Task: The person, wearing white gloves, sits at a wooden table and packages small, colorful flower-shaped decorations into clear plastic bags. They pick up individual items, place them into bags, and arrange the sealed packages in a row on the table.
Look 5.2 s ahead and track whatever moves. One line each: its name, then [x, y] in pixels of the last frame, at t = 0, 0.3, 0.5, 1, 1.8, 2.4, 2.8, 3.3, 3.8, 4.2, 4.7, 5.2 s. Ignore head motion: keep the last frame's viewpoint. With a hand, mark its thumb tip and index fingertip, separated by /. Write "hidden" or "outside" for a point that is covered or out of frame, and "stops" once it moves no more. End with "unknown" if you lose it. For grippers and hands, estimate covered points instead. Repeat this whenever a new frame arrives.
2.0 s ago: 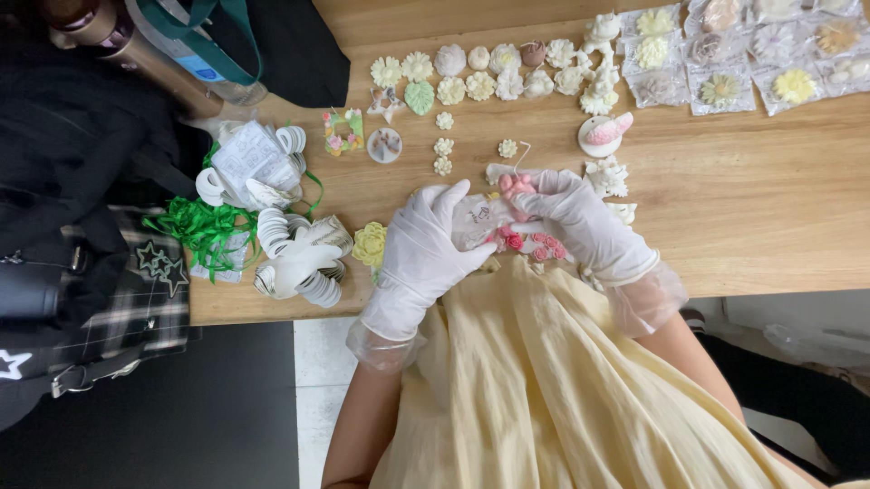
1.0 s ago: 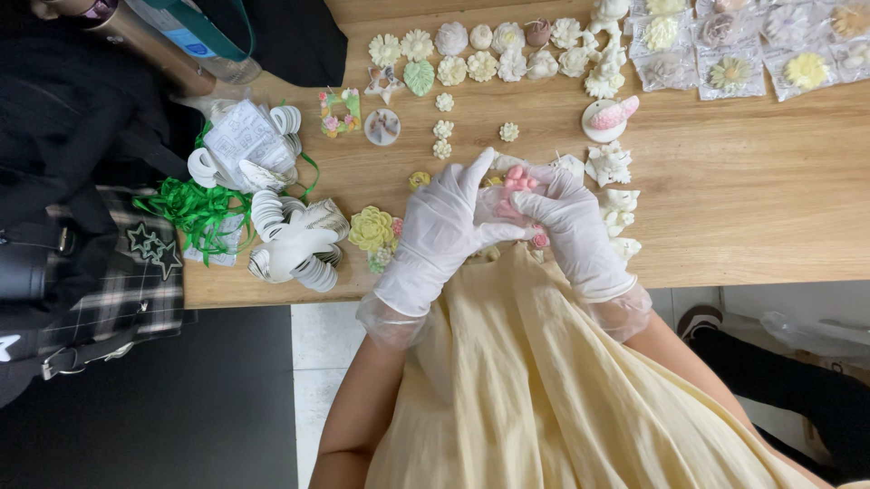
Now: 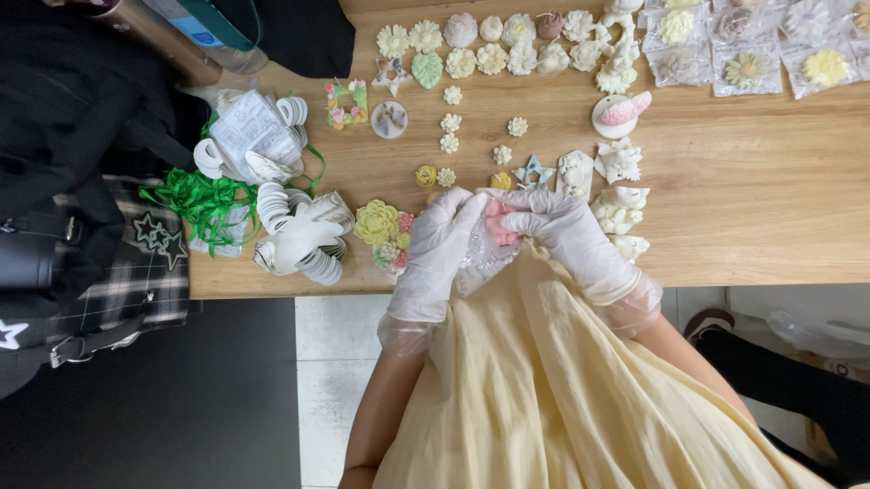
pink molded candle: [500, 221] [505, 190] [523, 153] [531, 136] [512, 132] [517, 123] [523, 149] [530, 167] [525, 177] [528, 180] [514, 171] [485, 184]
clear plastic bag with printed label: [484, 247] [481, 216] [499, 169] [502, 118] [497, 125] [503, 121] [521, 149] [534, 182] [541, 184] [550, 182] [539, 177] [498, 151]
left hand: [481, 198]/[482, 207] [494, 163]/[494, 168] [505, 116]/[476, 69] [518, 128]/[513, 124] [491, 120]/[505, 135] [542, 144]/[527, 133] [507, 133]/[515, 123] [539, 189]/[528, 157] [556, 203]/[548, 155] [545, 187]/[535, 144] [548, 185]/[519, 129] [489, 142]/[481, 138]
right hand: [504, 223]/[490, 208] [516, 180]/[505, 171] [542, 139]/[526, 133] [536, 130]/[540, 109] [520, 130]/[551, 95] [523, 128]/[525, 120] [538, 165]/[521, 126] [539, 183]/[527, 169] [535, 173]/[526, 165] [538, 164]/[528, 146] [524, 196]/[518, 165] [598, 113]/[573, 104]

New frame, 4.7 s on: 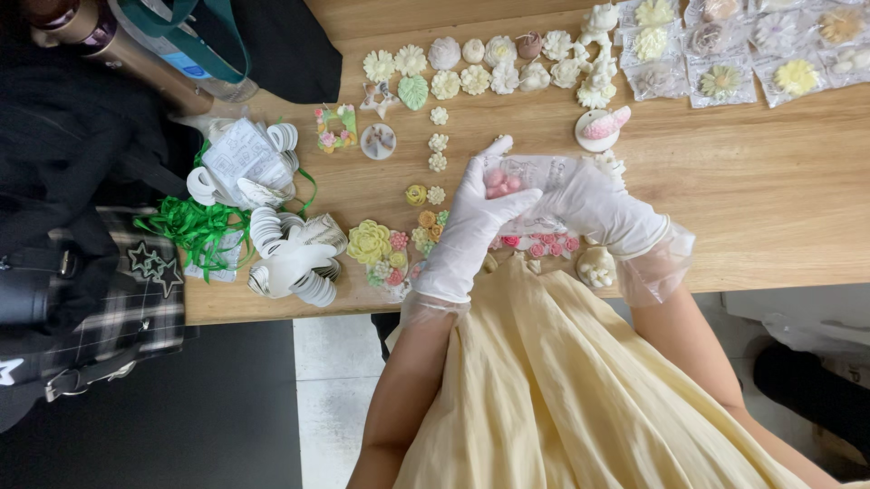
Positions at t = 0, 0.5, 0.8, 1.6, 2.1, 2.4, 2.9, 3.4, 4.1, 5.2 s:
pink molded candle: [503, 185] [475, 198] [488, 192] [526, 201] [537, 211] [543, 217] [554, 227] [585, 191] [648, 186] [629, 131]
clear plastic bag with printed label: [527, 190] [487, 165] [494, 160] [541, 181] [534, 193] [547, 204] [560, 220] [585, 172] [652, 174] [635, 122]
left hand: [536, 198]/[507, 143] [478, 157]/[469, 153] [488, 159]/[474, 146] [527, 182]/[531, 175] [542, 204]/[534, 199] [554, 208]/[543, 203] [552, 204]/[554, 193] [535, 144]/[551, 152] [495, 198]/[496, 194] [452, 230]/[453, 228]
right hand: [513, 209]/[507, 179] [582, 127]/[557, 119] [537, 164]/[526, 153] [606, 166]/[656, 110] [561, 204]/[547, 171] [564, 202]/[552, 188] [569, 200]/[566, 189] [657, 191]/[604, 161] [674, 168]/[669, 175] [648, 108]/[649, 108]

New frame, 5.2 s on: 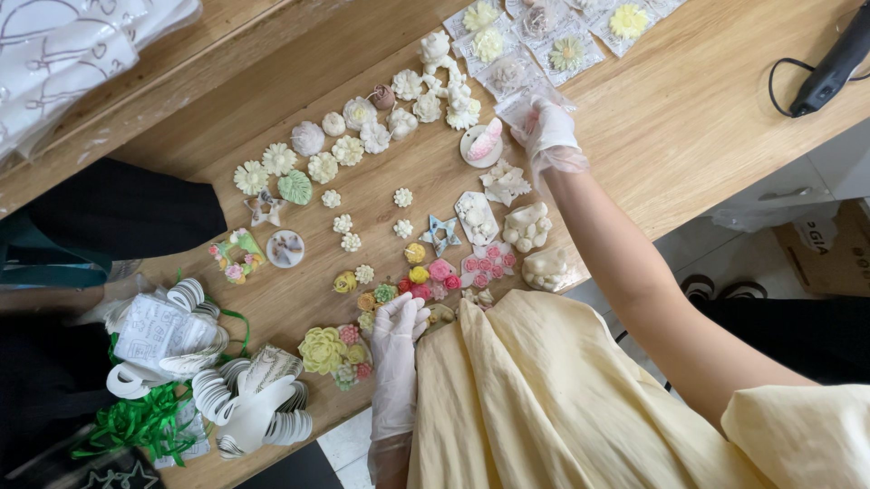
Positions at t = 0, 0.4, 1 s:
pink molded candle: [529, 121] [533, 117] [548, 113]
left hand: [409, 304]/[410, 298] [420, 291]/[421, 285] [538, 59]/[531, 65]
right hand: [536, 95]/[536, 93] [545, 116]/[538, 110] [555, 122]/[546, 119]

